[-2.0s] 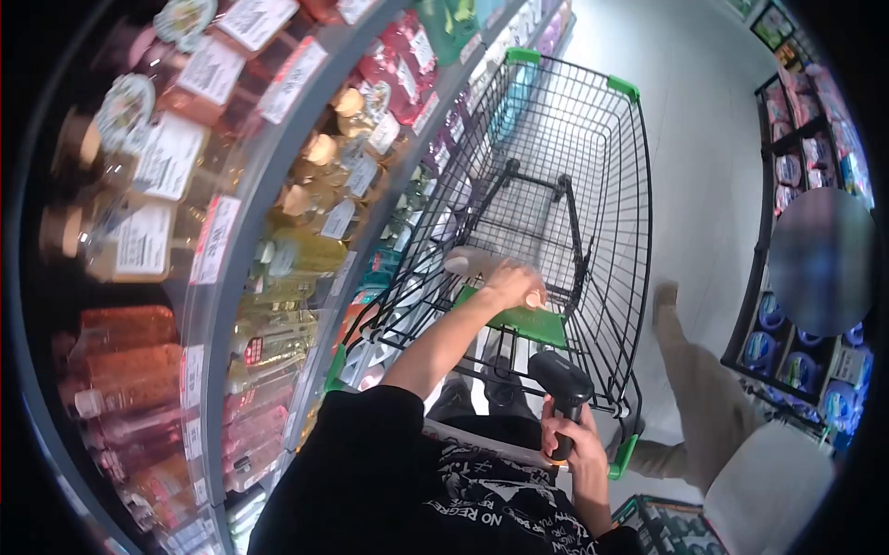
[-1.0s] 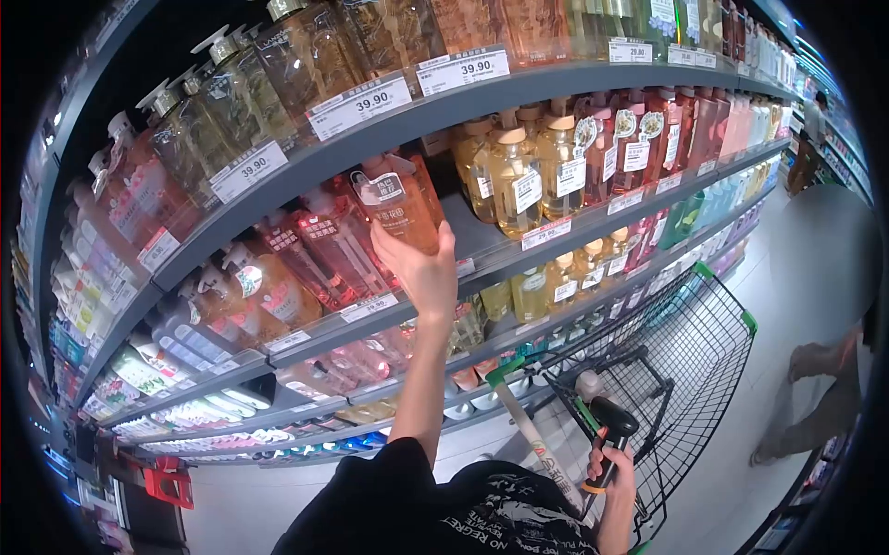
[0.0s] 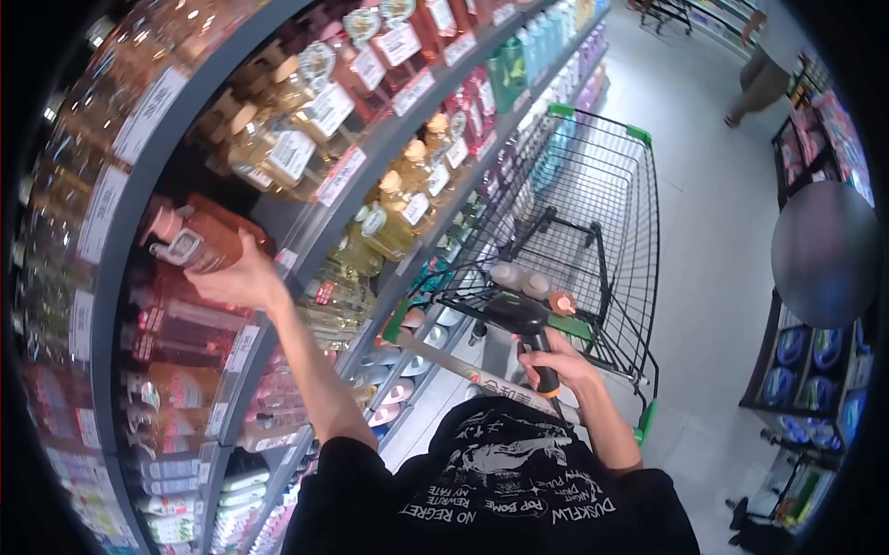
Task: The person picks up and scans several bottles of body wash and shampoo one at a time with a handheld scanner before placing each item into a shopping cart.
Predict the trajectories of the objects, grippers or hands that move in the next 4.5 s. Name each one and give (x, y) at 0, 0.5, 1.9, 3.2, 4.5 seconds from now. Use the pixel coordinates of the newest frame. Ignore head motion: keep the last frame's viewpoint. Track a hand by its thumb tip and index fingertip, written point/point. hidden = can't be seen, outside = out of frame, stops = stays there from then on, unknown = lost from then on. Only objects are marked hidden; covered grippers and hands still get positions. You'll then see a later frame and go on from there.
black handheld barcode scanner: (524, 326) (526, 331) (569, 355) (598, 347) (581, 288)
orange translucent pump bottle: (199, 241) (251, 298) (477, 250) (599, 300) (596, 251)
left hand: (243, 229)/(189, 266) (295, 268)/(230, 254) (458, 259)/(478, 229) (595, 311)/(607, 317) (473, 306)/(477, 295)
right hand: (523, 359)/(514, 340) (530, 368)/(514, 345) (572, 377)/(559, 369) (601, 370)/(583, 355) (588, 312)/(570, 298)

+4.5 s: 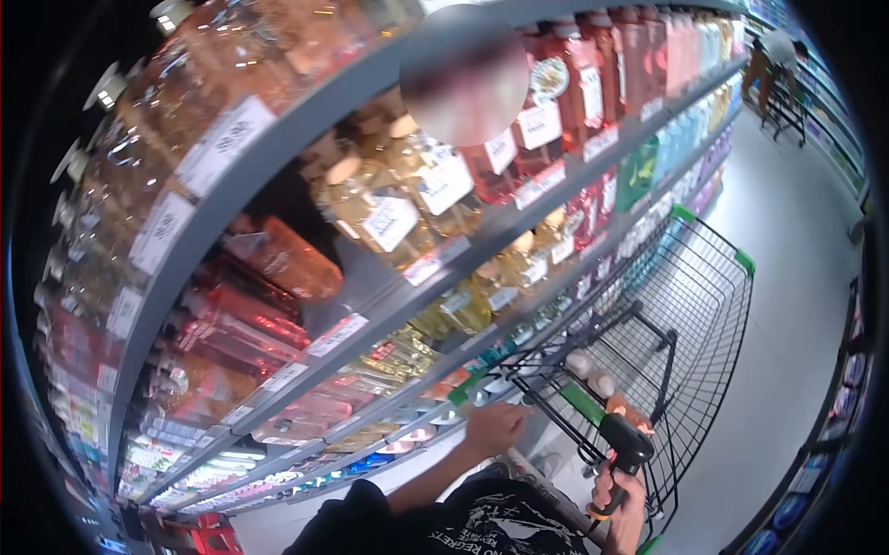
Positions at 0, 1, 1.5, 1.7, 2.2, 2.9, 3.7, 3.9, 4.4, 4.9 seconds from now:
black handheld barcode scanner: (625, 450) (562, 411) (579, 388) (585, 379) (592, 358) (624, 333) (674, 299) (683, 294) (689, 283) (686, 282)
black wire shopping cart with green trim: (646, 347) (663, 332) (668, 319) (670, 316) (678, 307) (686, 291) (705, 273) (711, 267) stops
pink bottle with white pump: hidden hidden hidden hidden hidden (588, 209) (596, 196) (592, 198) (594, 206) (608, 205)
left hand: (521, 420)/(529, 411) (539, 402)/(541, 389) (555, 383)/(551, 377) (560, 373)/(559, 365) (539, 341)/(544, 334) (571, 320)/(571, 318) (610, 203)/(584, 185) (602, 194)/(575, 179) (598, 202)/(572, 183) (623, 211)/(604, 190)
right hand: (620, 476)/(611, 454) (555, 440)/(555, 421) (573, 420)/(566, 399) (582, 412)/(575, 393) (592, 390)/(583, 381) (627, 356)/(617, 349) (680, 318)/(671, 320) (688, 315)/(680, 310) (696, 302)/(687, 300) (691, 299)/(682, 295)

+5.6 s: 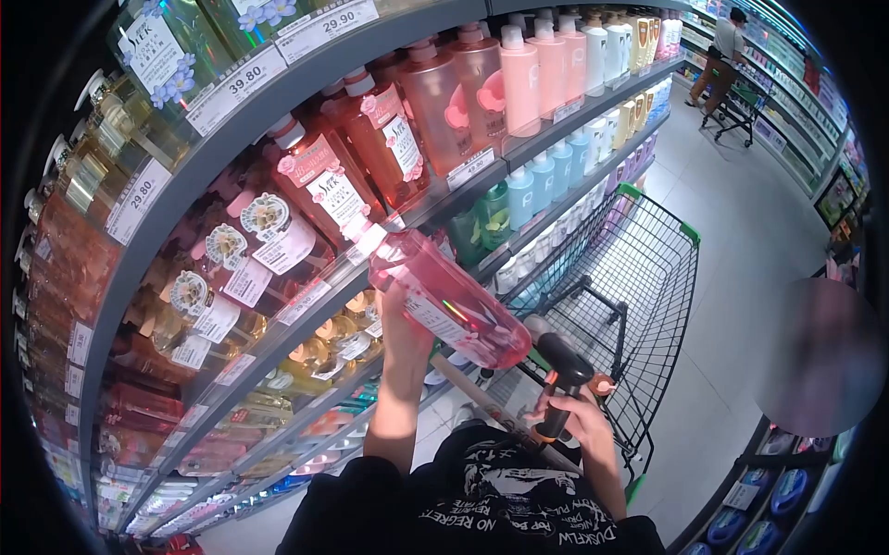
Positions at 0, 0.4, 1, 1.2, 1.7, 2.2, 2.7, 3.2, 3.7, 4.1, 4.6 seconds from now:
black handheld barcode scanner: (563, 369) (596, 405) (548, 450) (577, 440) (614, 404) (598, 397) (603, 391) stops
pink bottle with white pump: (447, 298) (439, 337) (471, 362) (480, 352) (587, 270) (575, 296) (560, 309) (549, 313) stops
left hand: (388, 282)/(404, 253) (422, 286)/(475, 263) (471, 304)/(535, 312) (474, 292)/(538, 294) (599, 290)/(587, 241) (575, 305)/(588, 290) (563, 312)/(569, 297) (552, 312)/(543, 297) (512, 270)/(506, 249) (447, 230)/(402, 234) (440, 218)/(402, 231)
right hand: (551, 398)/(548, 376) (588, 438)/(576, 421) (561, 479)/(546, 445) (577, 475)/(573, 444) (603, 433)/(598, 417) (593, 421)/(587, 411) (600, 411)/(592, 401) (595, 416)/(591, 408) (598, 411)/(592, 403) stops

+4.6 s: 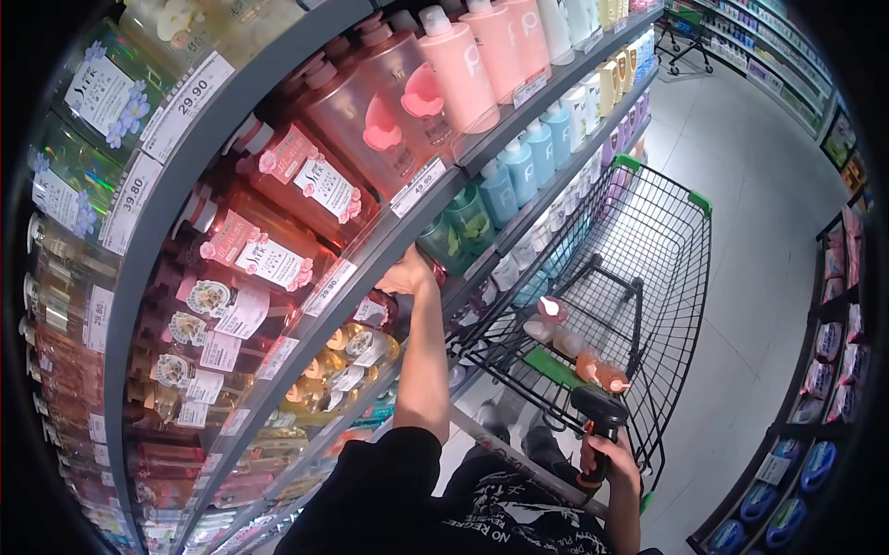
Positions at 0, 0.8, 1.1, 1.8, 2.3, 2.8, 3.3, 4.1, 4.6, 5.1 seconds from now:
black handheld barcode scanner: (599, 416) (604, 421) (613, 427) (582, 444) (613, 430) (616, 420) (613, 411) (618, 402) (624, 394) (571, 364)
black wire shopping cart with green trim: (608, 298) (608, 298) (608, 298) (608, 298) (608, 298) (608, 298) (608, 298) (608, 298) (608, 298) (628, 286)
pink bottle with white pump: (428, 272) (425, 310) (429, 350) (450, 397) (519, 335) (596, 288) (580, 323) (585, 314) (608, 284) (608, 284)
left hand: (409, 237)/(373, 257) (431, 316)/(412, 305) (371, 369)/(368, 341) (393, 434)/(396, 407) (528, 345)/(521, 323) (606, 281)/(600, 272) (599, 323)/(592, 310) (586, 311)/(584, 297) (518, 381)/(519, 374) (524, 354)/(523, 346)
right hand: (593, 439)/(588, 429) (594, 444)/(591, 431) (601, 456)/(596, 439) (576, 468)/(567, 463) (596, 457)/(596, 442) (598, 444)/(598, 433) (597, 438)/(599, 429) (602, 430)/(603, 416) (612, 419)/(610, 402) (566, 395)/(563, 378)

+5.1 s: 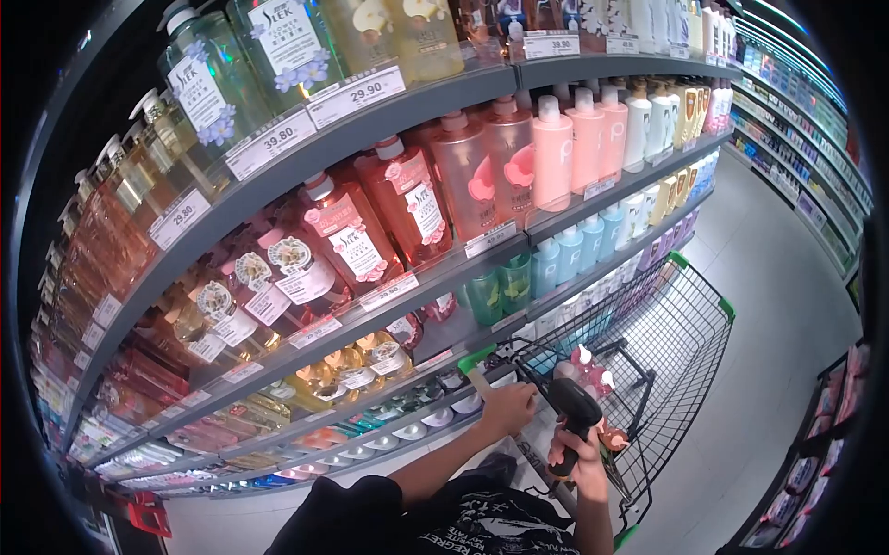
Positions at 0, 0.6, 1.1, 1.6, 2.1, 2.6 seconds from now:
black handheld barcode scanner: (572, 412) (560, 409) (575, 392) (605, 373) (627, 362) (647, 348)
black wire shopping cart with green trim: (632, 375) (637, 366) (653, 348) (663, 339) (672, 332) (685, 317)
left hand: (531, 400)/(533, 394) (551, 402)/(553, 385) (559, 367)/(555, 357) (581, 347)/(581, 336) (578, 289)/(572, 271) (589, 248)/(566, 227)
right hand: (562, 436)/(562, 423) (551, 433)/(551, 418) (573, 417)/(565, 407) (603, 395)/(596, 387) (626, 382)/(618, 376) (649, 366)/(640, 361)

